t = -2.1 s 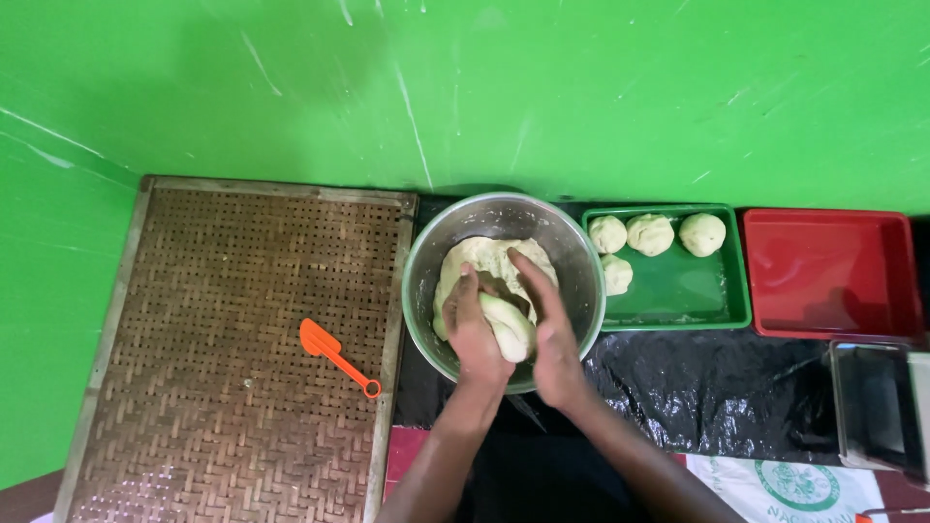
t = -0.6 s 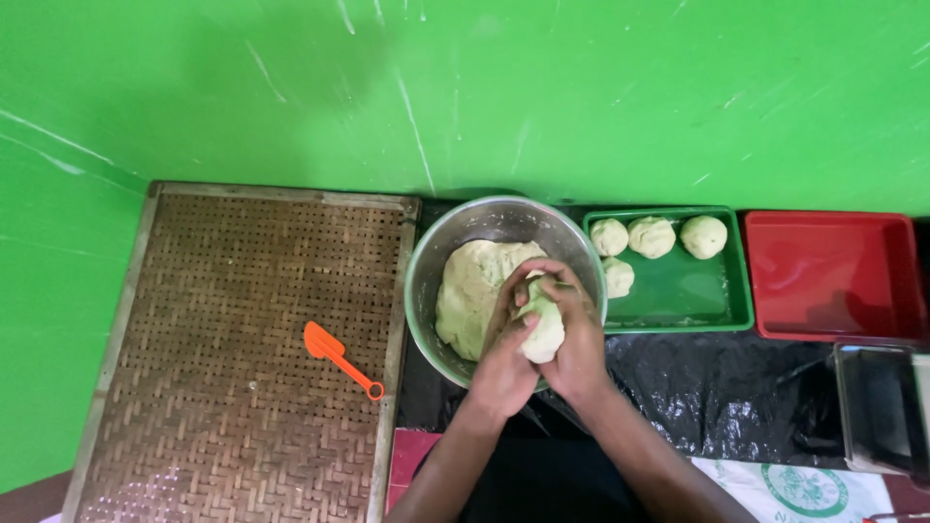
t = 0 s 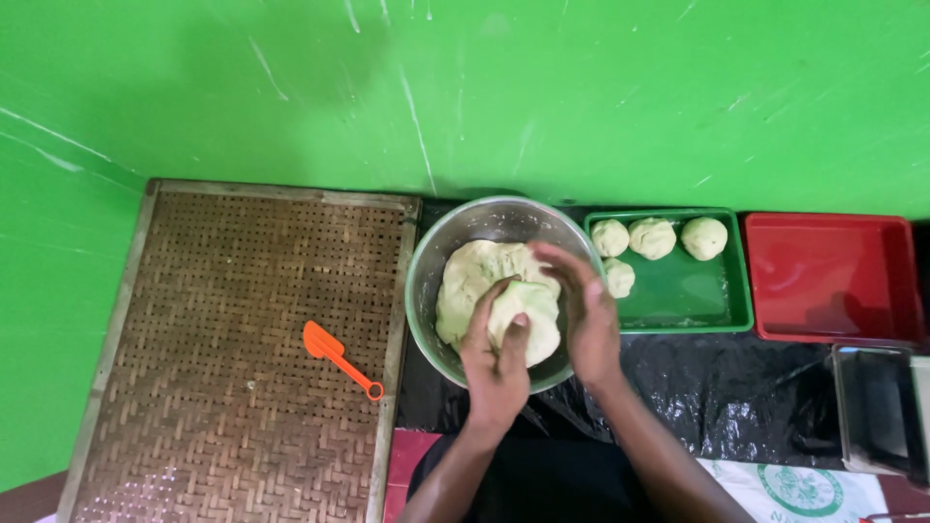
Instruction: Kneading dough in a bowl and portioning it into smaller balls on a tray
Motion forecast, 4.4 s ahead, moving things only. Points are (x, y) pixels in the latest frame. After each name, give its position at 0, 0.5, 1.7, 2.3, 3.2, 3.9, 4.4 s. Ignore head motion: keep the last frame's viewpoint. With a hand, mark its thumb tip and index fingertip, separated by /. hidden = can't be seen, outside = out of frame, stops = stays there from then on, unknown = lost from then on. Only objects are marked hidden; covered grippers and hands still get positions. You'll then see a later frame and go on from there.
pale dough ball: (526, 321) (525, 321) (538, 311) (500, 317) (522, 325) (526, 309) (534, 318)
left hand: (527, 319)/(513, 280) (514, 320)/(511, 281) (512, 294)/(504, 261) (446, 283)/(492, 279) (488, 298)/(498, 265) (495, 311)/(502, 294) (509, 301)/(501, 268)
right hand: (597, 280)/(538, 252) (553, 279)/(535, 251) (523, 298)/(516, 296) (554, 310)/(517, 249) (538, 297)/(509, 270) (545, 288)/(519, 257) (539, 299)/(528, 287)

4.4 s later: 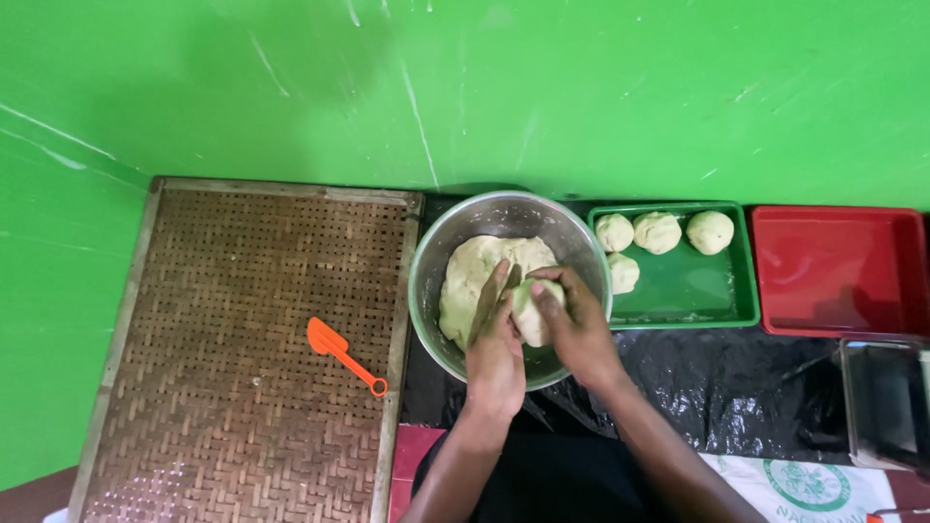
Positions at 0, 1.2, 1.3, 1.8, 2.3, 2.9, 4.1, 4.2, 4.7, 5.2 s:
pale dough ball: (535, 311) (516, 317) (510, 325) (447, 309) (456, 337) (460, 333) (456, 339) (457, 338) (460, 334) (493, 336)
small scrap of dough: hidden hidden hidden hidden hidden hidden hidden hidden (525, 299) (566, 307)
left hand: (509, 293)/(501, 261) (494, 288)/(516, 284) (490, 295)/(515, 295) (427, 288)/(439, 292) (437, 309)/(443, 322) (438, 311)/(449, 329) (435, 312)/(446, 325) (436, 312)/(448, 323) (439, 312)/(449, 314) (469, 312)/(495, 305)
right hand: (539, 292)/(529, 280) (548, 285)/(523, 295) (523, 296)/(517, 293) (497, 320)/(491, 271) (473, 306)/(455, 277) (457, 303)/(471, 282) (482, 302)/(478, 273) (483, 312)/(475, 280) (529, 280)/(523, 278) (583, 264)/(553, 289)

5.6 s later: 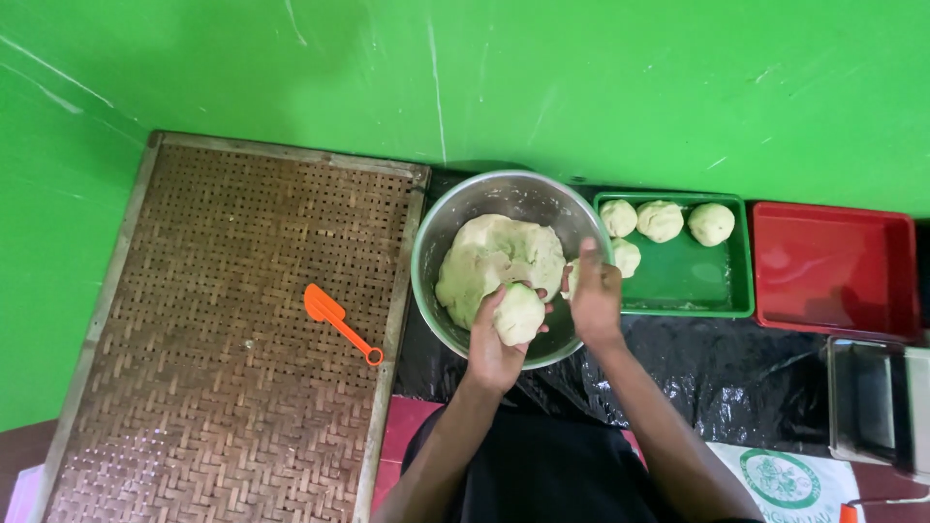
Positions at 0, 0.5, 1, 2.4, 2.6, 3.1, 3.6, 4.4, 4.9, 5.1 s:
pale dough ball: (519, 314) (510, 322) (508, 328) (519, 333) (516, 335) (516, 323) (530, 326) (537, 337) (534, 357) (525, 352)
small scrap of dough: (574, 279) (567, 289) (555, 298) (522, 291) (523, 292) (529, 279) (545, 279) (551, 288) (551, 284) (582, 258)
left hand: (498, 285)/(524, 283) (489, 297)/(512, 283) (493, 312)/(521, 273) (506, 293)/(510, 289) (504, 286)/(511, 279) (525, 272)/(527, 266) (530, 280)/(531, 275) (548, 310)/(533, 283) (546, 313)/(536, 316) (533, 306)/(514, 303)
right hand: (594, 240)/(564, 285) (563, 283)/(569, 260) (560, 284)/(574, 266) (538, 283)/(534, 275) (537, 286)/(532, 270) (532, 295)/(532, 275) (553, 277)/(552, 272) (556, 289)/(551, 277) (549, 285)/(543, 274) (572, 261)/(568, 249)

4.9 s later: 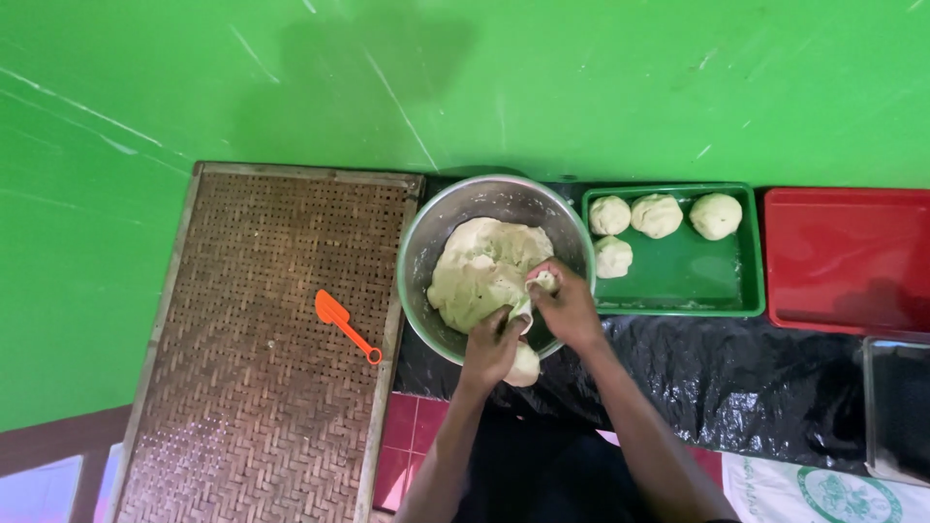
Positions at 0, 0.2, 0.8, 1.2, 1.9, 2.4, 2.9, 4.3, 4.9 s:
pale dough ball: (520, 365) (514, 360) (485, 333) (506, 347) (534, 335) (545, 324) (534, 322) (541, 322) (547, 306)
small scrap of dough: (536, 292) (567, 265) (541, 291) (524, 313) hidden hidden hidden hidden hidden
left hand: (530, 321)/(526, 323) (518, 314)/(508, 310) (462, 279)/(485, 285) (491, 289)/(501, 285) (496, 284)/(528, 260) (515, 299)/(534, 325) (500, 280)/(513, 302) (522, 276)/(565, 261) (525, 297)/(544, 246)
right hand: (534, 293)/(527, 282) (556, 268)/(551, 257) (521, 296)/(538, 266) (511, 318)/(526, 309) (514, 323)/(529, 314) (558, 307)/(546, 316) (582, 291)/(548, 278) (575, 268)/(561, 286) (536, 291)/(548, 268)

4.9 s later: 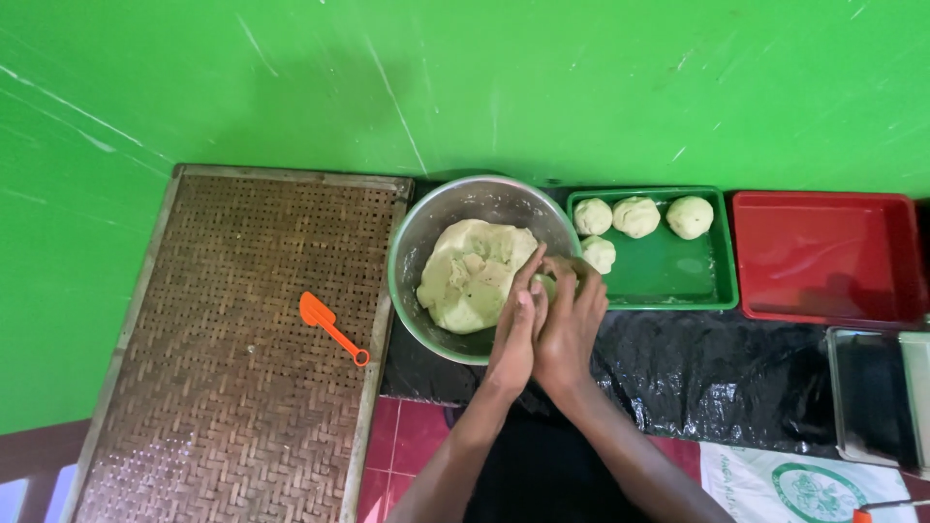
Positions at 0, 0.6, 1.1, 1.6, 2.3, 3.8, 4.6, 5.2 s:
pale dough ball: (543, 298) (522, 317) (553, 319) (559, 313) (537, 316) (541, 320) (556, 312) (554, 318)
left hand: (525, 284)/(542, 240) (500, 276)/(496, 271) (515, 283)/(508, 241) (535, 324)/(544, 261) (529, 298)/(547, 302) (529, 282)/(538, 297) (537, 309)/(526, 261) (527, 302)/(530, 255)
right hand: (533, 285)/(544, 263) (533, 335)/(505, 273) (522, 311)/(529, 284) (558, 281)/(549, 301) (556, 330)/(518, 255) (633, 265)/(586, 218) (546, 318)/(529, 271) (544, 322)/(540, 271)

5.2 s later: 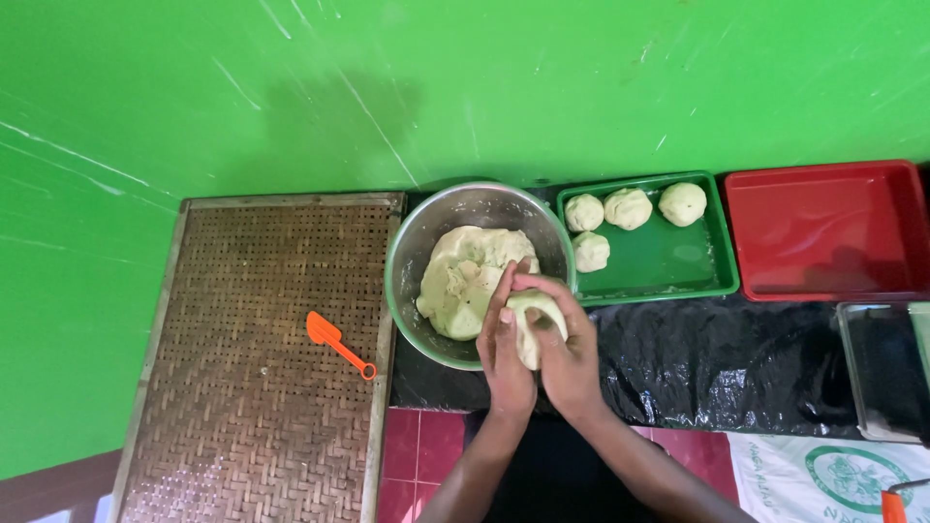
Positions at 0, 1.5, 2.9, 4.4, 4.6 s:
pale dough ball: (535, 325) (549, 327) (519, 324) (639, 253) (644, 254)
left hand: (505, 312)/(508, 264) (527, 321)/(534, 307) (490, 304)/(512, 279) (490, 319)/(498, 315) (492, 323)/(498, 317)
right hand: (525, 331)/(518, 279) (550, 310)/(535, 275) (503, 337)/(508, 300) (630, 260)/(667, 237) (632, 283)/(668, 248)

